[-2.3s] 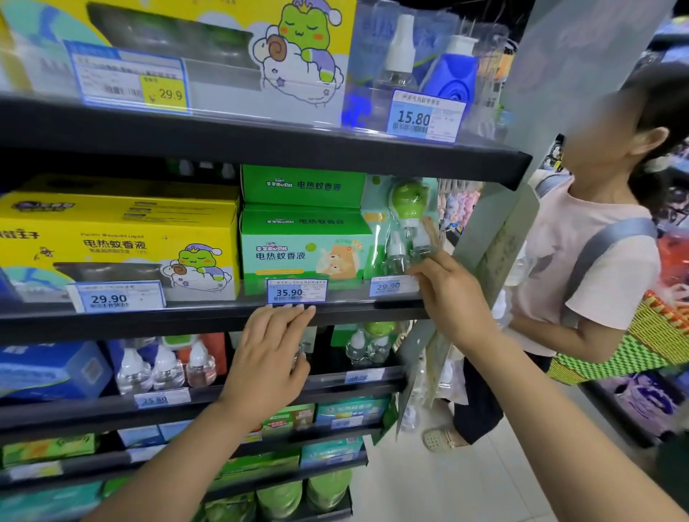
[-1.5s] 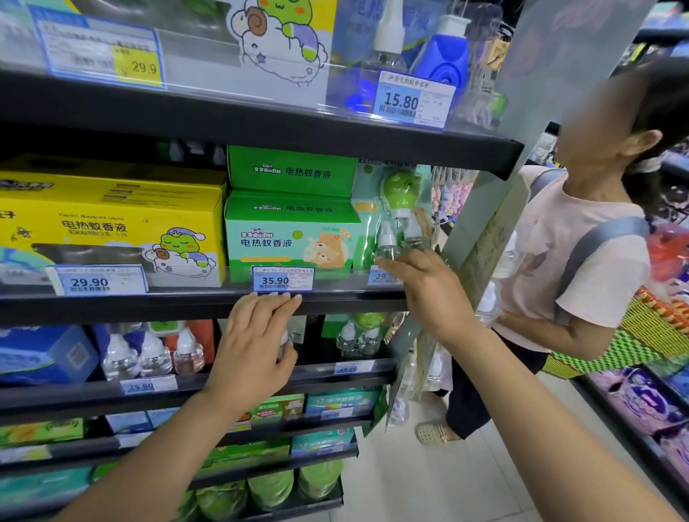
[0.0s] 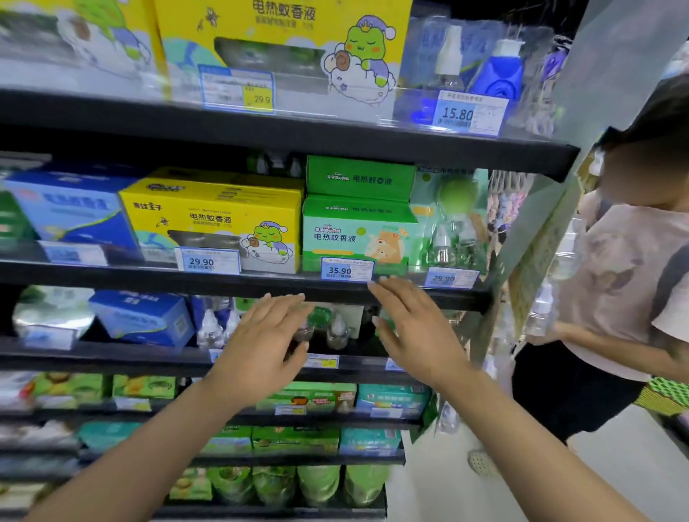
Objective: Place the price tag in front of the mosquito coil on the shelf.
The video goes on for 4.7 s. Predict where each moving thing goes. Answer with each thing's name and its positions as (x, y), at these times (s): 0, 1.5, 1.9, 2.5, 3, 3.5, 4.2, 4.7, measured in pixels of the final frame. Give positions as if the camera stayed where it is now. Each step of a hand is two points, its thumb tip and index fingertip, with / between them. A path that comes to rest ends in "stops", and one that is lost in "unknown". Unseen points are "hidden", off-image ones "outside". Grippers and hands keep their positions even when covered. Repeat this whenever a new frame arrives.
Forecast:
left hand: (305, 342)/(310, 307) outside outside outside outside/(3, 361) outside/(1, 346) stops
right hand: (379, 317)/(374, 285) outside outside (46, 340)/(52, 322) (62, 336)/(64, 328) (65, 330)/(62, 329) (68, 338)/(68, 336) (59, 336)/(58, 333)

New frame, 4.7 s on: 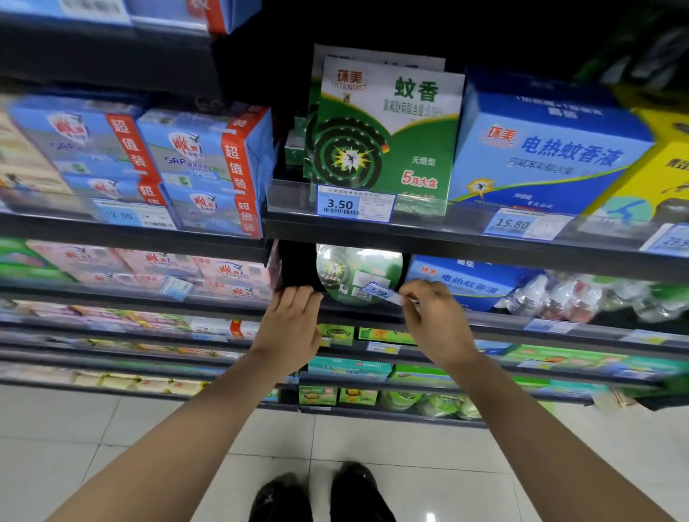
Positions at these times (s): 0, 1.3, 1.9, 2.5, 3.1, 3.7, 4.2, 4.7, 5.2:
blue 3.50 price tag: (383, 293) (350, 302) (345, 300) stops
left hand: (313, 335)/(312, 300) (314, 347)/(317, 303) (316, 341)/(315, 293) (315, 346)/(318, 296) (310, 348)/(312, 305) (205, 362)/(192, 324) (81, 369)/(88, 334) (98, 357)/(102, 318) (114, 331)/(125, 292)
right hand: (406, 299)/(402, 295) (378, 308)/(362, 293) (372, 295)/(356, 289) (377, 323)/(365, 295) (377, 324)/(366, 294) (275, 318)/(259, 297) (211, 322)/(204, 299) (198, 311)/(188, 289) (192, 303)/(180, 276)

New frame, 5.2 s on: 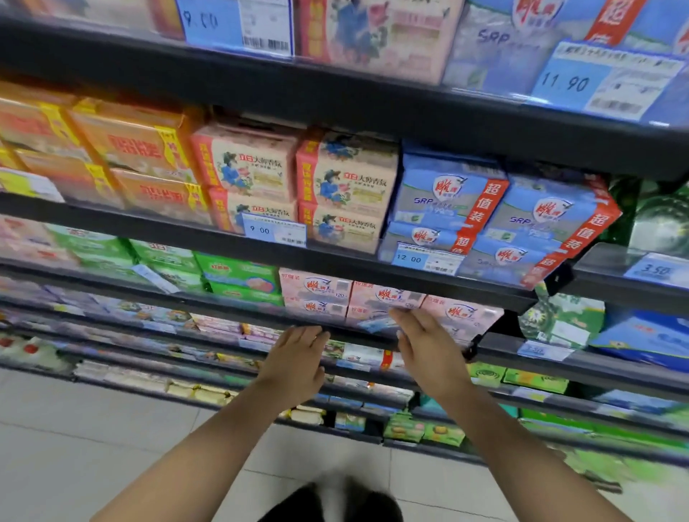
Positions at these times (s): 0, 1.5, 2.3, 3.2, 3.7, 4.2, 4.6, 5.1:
left hand: (326, 358)/(329, 320) (325, 367)/(330, 325) (324, 369)/(329, 327) (319, 368)/(318, 329) (188, 427)/(165, 378) outside (31, 398)/(31, 350) (61, 322)/(73, 285)
right hand: (405, 338)/(395, 311) (409, 327)/(408, 325) (414, 351)/(412, 327) (395, 357)/(388, 327) (289, 351)/(269, 326) (157, 333)/(149, 308) (160, 307)/(162, 284) (157, 305)/(165, 274)

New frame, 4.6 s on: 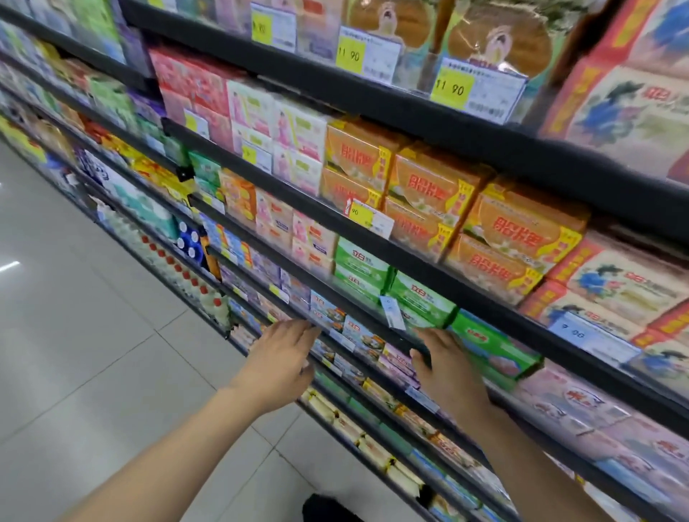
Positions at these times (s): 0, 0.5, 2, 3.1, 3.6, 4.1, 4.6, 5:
blue and white price tag: (393, 312) (393, 312) (365, 301) hidden hidden hidden hidden hidden
left hand: (304, 382)/(309, 340) (317, 319)/(329, 291) (305, 308)/(321, 284) (67, 196)/(70, 172) outside outside outside outside
right hand: (414, 349)/(415, 326) (392, 338)/(404, 312) (363, 322)/(371, 300) (159, 196)/(161, 176) (56, 144)/(55, 124) (31, 86)/(32, 73) outside outside

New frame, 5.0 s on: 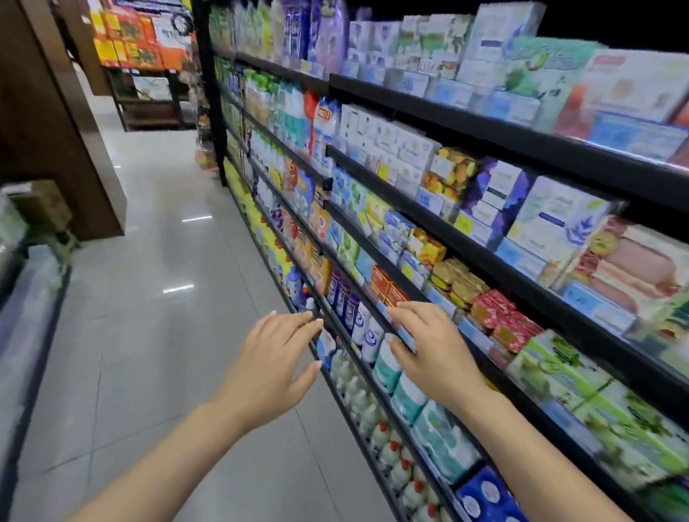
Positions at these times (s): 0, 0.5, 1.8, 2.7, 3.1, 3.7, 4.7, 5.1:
yellow 6.80 price tag: hidden (344, 203) (359, 214) (354, 218) (356, 221) stops
left hand: (318, 361)/(317, 326) (283, 264)/(286, 245) (325, 229)/(339, 219) (319, 233)/(335, 221) (311, 207)/(322, 203) (312, 209)/(325, 201) (301, 211)/(315, 208) (298, 227)/(311, 222)
right hand: (390, 337)/(387, 312) (346, 259)/(347, 245) (357, 231)/(369, 223) (354, 226)/(360, 219) (340, 211)/(346, 205) (333, 208)/(341, 199) (322, 210)/(330, 206) (315, 244)/(324, 240)

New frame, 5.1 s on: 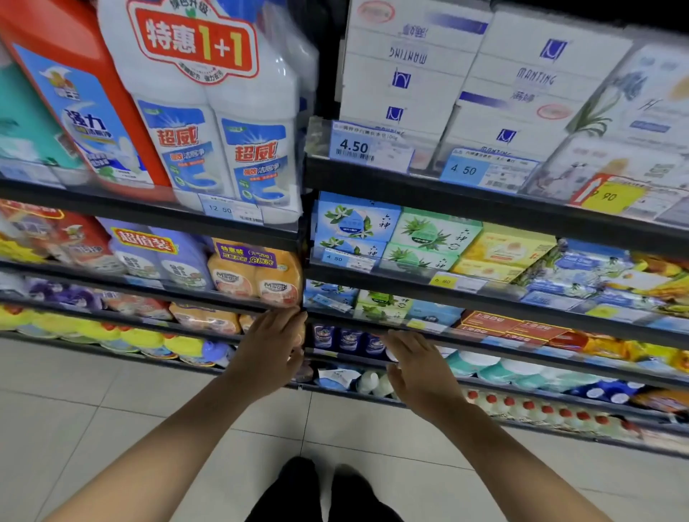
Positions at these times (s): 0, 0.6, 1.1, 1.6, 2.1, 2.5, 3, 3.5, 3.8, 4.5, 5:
left hand: (298, 353)/(302, 318) (323, 296)/(330, 254) (315, 310)/(320, 271) (302, 346)/(304, 314) (313, 329)/(314, 301) (308, 321)/(311, 299) (306, 337)/(305, 308) (369, 352)/(372, 325) (408, 356)/(416, 327) (416, 363)/(422, 331) (486, 406)/(488, 362)
right hand: (392, 364)/(384, 339) (376, 300)/(371, 281) (381, 312)/(373, 289) (370, 350)/(364, 329) (349, 338)/(345, 330) (343, 341)/(337, 330) (346, 345)/(338, 331) (437, 358)/(442, 329) (441, 358)/(444, 324) (465, 369)/(467, 333) (555, 439)/(553, 394)

